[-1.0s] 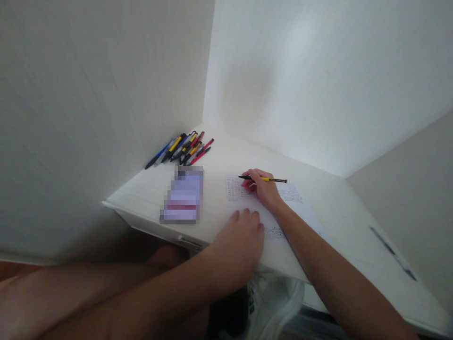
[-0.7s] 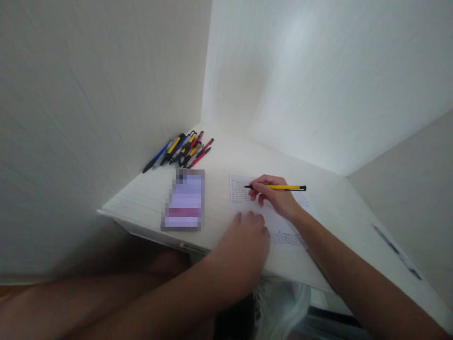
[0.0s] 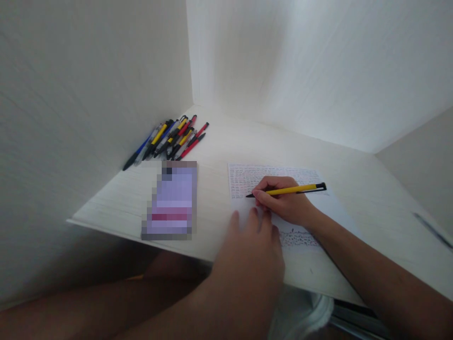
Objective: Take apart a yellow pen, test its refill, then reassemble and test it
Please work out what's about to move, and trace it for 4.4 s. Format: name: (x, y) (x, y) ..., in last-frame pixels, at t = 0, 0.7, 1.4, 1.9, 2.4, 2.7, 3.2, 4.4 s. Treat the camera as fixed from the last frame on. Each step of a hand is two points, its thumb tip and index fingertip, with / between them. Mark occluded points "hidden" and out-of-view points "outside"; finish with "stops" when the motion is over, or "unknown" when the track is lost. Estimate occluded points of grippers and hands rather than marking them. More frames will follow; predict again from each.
yellow pen with black ends: (287, 190) (287, 191) (289, 191) (288, 190) (290, 190) (290, 190) (286, 185) (323, 169)
sheet of paper with handwriting: (285, 212) (285, 212) (285, 212) (285, 212) (285, 212) (285, 212) (287, 210) (272, 190)
left hand: (273, 245)/(272, 231) (265, 250)/(273, 231) (266, 251)/(274, 232) (267, 247)/(274, 231) (267, 248)/(273, 231) (265, 253)/(272, 236) (291, 283)/(286, 253) (272, 275)/(265, 235)
right hand: (254, 193)/(257, 200) (253, 193)/(257, 201) (255, 193)/(258, 201) (256, 193)/(259, 201) (257, 192)/(261, 201) (258, 193)/(260, 201) (257, 181)/(254, 184) (294, 161)/(295, 165)

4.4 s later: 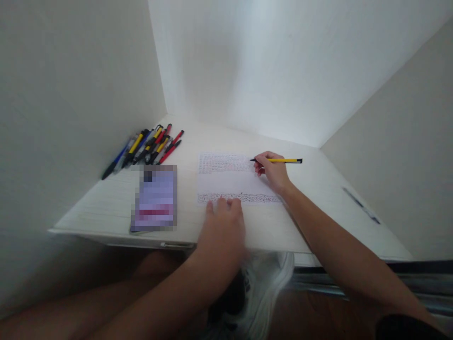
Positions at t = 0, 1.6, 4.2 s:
yellow pen with black ends: (276, 161) (272, 196) (348, 194)
left hand: (245, 245)/(238, 217) (234, 264)/(240, 219) (229, 242)/(235, 233)
right hand: (256, 156)/(257, 160) (248, 198)/(248, 203) (359, 202)/(354, 199)

